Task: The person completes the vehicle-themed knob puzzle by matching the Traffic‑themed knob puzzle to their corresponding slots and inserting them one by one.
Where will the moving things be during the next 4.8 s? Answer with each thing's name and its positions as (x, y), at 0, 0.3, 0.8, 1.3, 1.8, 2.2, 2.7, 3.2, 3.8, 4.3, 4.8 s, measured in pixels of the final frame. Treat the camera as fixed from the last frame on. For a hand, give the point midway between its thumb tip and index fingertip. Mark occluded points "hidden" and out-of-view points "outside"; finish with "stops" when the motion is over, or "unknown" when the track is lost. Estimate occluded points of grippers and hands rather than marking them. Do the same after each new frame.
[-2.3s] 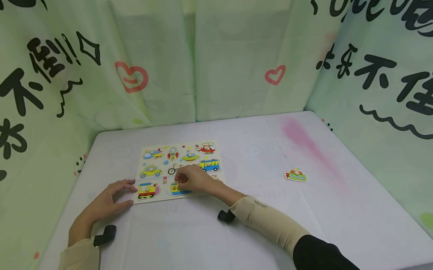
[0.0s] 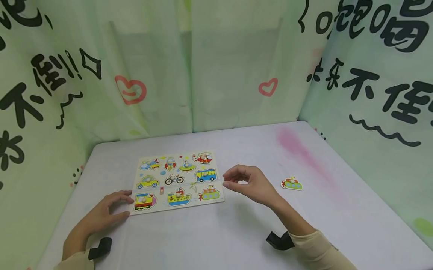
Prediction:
green submarine puzzle piece: (292, 184) (292, 184) (292, 184) (292, 184) (292, 184) (289, 183) (289, 183) (287, 182) (277, 177) (262, 175) (242, 180)
right hand: (230, 181) (246, 179) (264, 174) (279, 174) (289, 177) (291, 178) (292, 179) (292, 178) (281, 172) (266, 170) (247, 175)

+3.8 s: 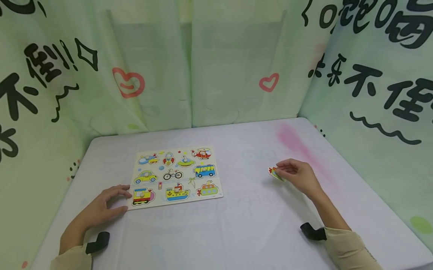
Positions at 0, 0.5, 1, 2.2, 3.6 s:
green submarine puzzle piece: (277, 174) (261, 172) (241, 177) (212, 188) (208, 188)
right hand: (281, 169) (266, 167) (246, 172) (216, 183) (212, 183)

